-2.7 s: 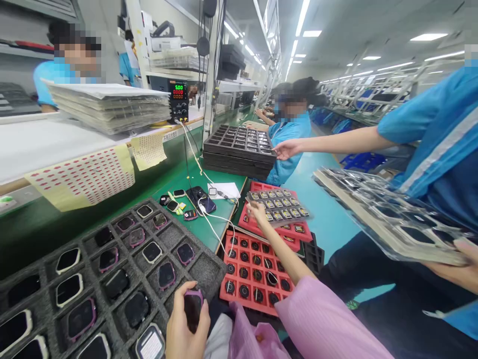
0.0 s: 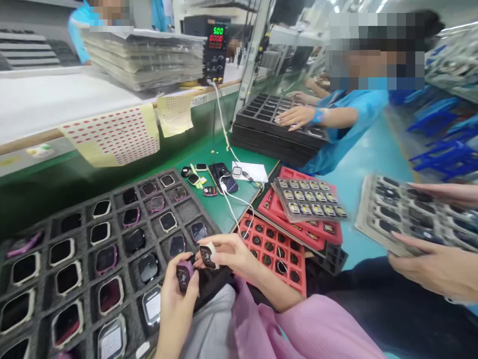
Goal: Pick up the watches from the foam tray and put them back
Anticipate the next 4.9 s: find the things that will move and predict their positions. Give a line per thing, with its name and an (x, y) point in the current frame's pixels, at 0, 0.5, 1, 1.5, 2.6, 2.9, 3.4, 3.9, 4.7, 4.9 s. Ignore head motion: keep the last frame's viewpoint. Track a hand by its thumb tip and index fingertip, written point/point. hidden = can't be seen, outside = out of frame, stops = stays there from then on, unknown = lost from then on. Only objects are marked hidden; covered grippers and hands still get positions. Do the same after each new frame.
purple smartwatch: (184, 276) (184, 280) (183, 280) (186, 266) (188, 274) (187, 275) stops
silver-white smartwatch: (208, 255) (209, 257) (210, 260) (208, 244) (204, 249) (207, 250) (205, 254) stops
left hand: (197, 264)/(188, 252) (200, 268)/(187, 255) (199, 269)/(187, 257) (185, 264)/(183, 245) (198, 271)/(193, 255) (197, 270)/(189, 251) (196, 274)/(192, 254) (195, 275)/(194, 256) (194, 274)/(188, 255) (196, 272)/(188, 253)
right hand: (212, 258)/(199, 242) (212, 265)/(199, 243) (213, 270)/(199, 245) (212, 242)/(201, 223) (207, 259)/(200, 241) (210, 253)/(198, 236) (209, 265)/(199, 245) (207, 267)/(197, 248) (207, 268)/(197, 249) (207, 264)/(197, 245)

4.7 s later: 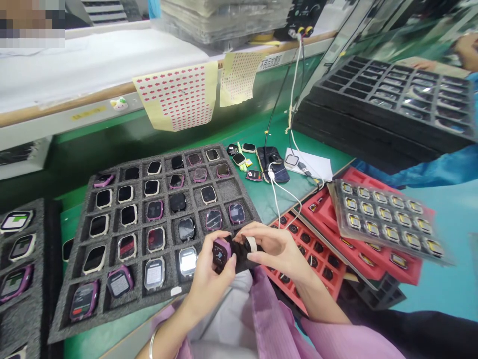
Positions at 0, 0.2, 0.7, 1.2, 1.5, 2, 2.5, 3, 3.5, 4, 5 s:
purple smartwatch: (220, 254) (221, 254) (226, 246) (227, 248) (223, 251) (222, 256) (223, 256) (222, 256) (222, 256) (222, 259) (220, 254)
left hand: (230, 256)/(228, 236) (233, 254)/(228, 234) (225, 245)/(227, 226) (228, 248)/(229, 228) (236, 255)/(230, 234) (230, 258)/(230, 239) (232, 258)/(231, 238) (232, 260)/(231, 240) (232, 260)/(231, 241) (231, 261)/(231, 241) (230, 254)/(226, 237)
right hand: (249, 257)/(242, 235) (249, 253)/(242, 230) (256, 235)/(245, 214) (255, 235)/(245, 214) (253, 244)/(246, 212) (261, 245)/(248, 227) (253, 251)/(243, 230) (252, 257)/(242, 233) stops

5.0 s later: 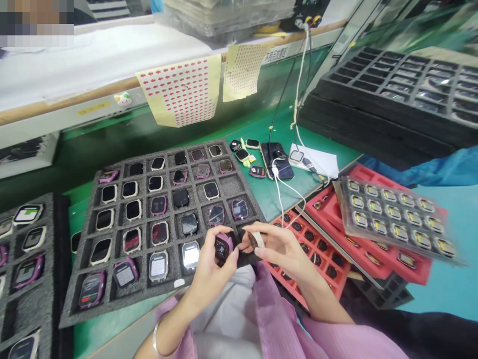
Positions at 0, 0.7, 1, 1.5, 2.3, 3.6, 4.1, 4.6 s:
silver-white smartwatch: (255, 241) (258, 231) (260, 232) (255, 234) (257, 246) (250, 239) stops
left hand: (233, 249)/(230, 232) (227, 240)/(229, 220) (227, 241)/(230, 222) (236, 245)/(229, 226) (243, 254)/(230, 234) (231, 253)/(231, 238) (233, 249)/(229, 235) (232, 249)/(230, 236)
right hand: (255, 253)/(246, 230) (263, 230)/(251, 210) (265, 228)/(252, 210) (263, 235)/(251, 209) (271, 250)/(249, 221) (253, 240)/(246, 222) (252, 242)/(244, 223) (250, 247)/(243, 227)

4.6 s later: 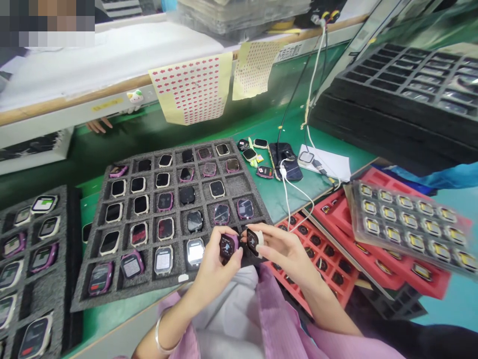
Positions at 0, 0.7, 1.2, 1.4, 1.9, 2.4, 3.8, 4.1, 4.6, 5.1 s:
purple smartwatch: (228, 247) (228, 250) (228, 251) (227, 247) (227, 248) (229, 243) (233, 242) (232, 243) (231, 234) (224, 242)
purple smartwatch: (245, 208) (245, 208) (245, 208) (245, 208) (245, 208) (245, 208) (245, 208) (245, 208) (244, 209) (257, 201)
left hand: (237, 248)/(235, 235) (235, 251)/(236, 240) (237, 252)/(236, 239) (235, 249)/(234, 236) (237, 248)/(235, 238) (231, 239)/(236, 229) (236, 245)/(236, 229) (237, 240)/(235, 229) (241, 235)/(234, 220) (238, 237)/(225, 212)
right hand: (256, 248)/(249, 227) (255, 247)/(247, 229) (255, 247)/(246, 225) (254, 248)/(246, 226) (255, 248)/(246, 228) (267, 229)/(254, 209) (258, 256)/(248, 223) (265, 230)/(255, 210) (247, 206)/(241, 200) (252, 198)/(252, 196)

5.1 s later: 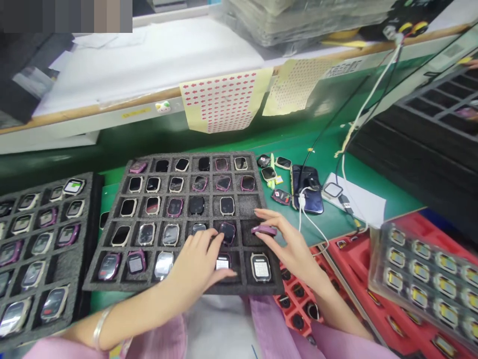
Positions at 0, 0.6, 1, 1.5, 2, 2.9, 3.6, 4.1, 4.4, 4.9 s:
purple smartwatch: (264, 230) (257, 214) (245, 228) (240, 227) (240, 229) (241, 232) (242, 231) (246, 230) (250, 228) (249, 228)
purple smartwatch: (226, 232) (224, 230) (218, 228) (219, 228) (219, 229) (217, 230) (216, 227) (220, 224) stops
left hand: (236, 267)/(229, 235) (232, 228)/(228, 230) (234, 233)/(231, 215) (229, 234)/(228, 214) (227, 232)/(228, 214) (224, 234)/(229, 218) (224, 231)/(227, 213) (227, 227)/(225, 210) (221, 224)/(227, 211) (224, 230)/(228, 214)
right hand: (259, 231)/(260, 227) (260, 218)/(253, 197) (252, 228)/(238, 209) (247, 227)/(236, 211) (244, 232)/(234, 213) (244, 234)/(233, 217) (244, 232)/(234, 215) (251, 225)/(239, 213) (252, 226)/(245, 204) (252, 227)/(245, 205)

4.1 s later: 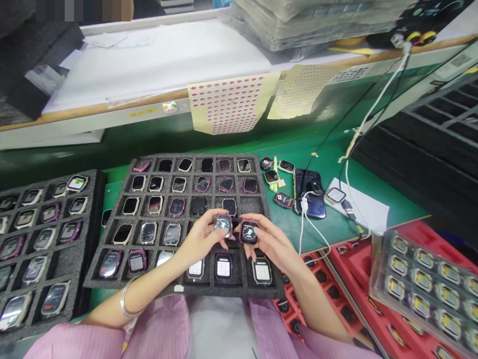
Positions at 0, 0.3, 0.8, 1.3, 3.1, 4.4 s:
purple smartwatch: (249, 232) (252, 231) (252, 231) (244, 234) (252, 242) (246, 228)
purple smartwatch: (223, 225) (224, 226) (224, 227) (216, 230) (218, 238) (218, 227)
left hand: (229, 229)/(228, 212) (224, 226)/(230, 213) (226, 232)/(231, 216) (227, 234)/(229, 220) (236, 242)/(225, 225) (228, 235)/(228, 216)
right hand: (254, 228)/(242, 216) (255, 229)/(248, 207) (255, 230)/(248, 208) (247, 237)/(239, 215) (258, 259)/(240, 229) (251, 231)/(244, 209)

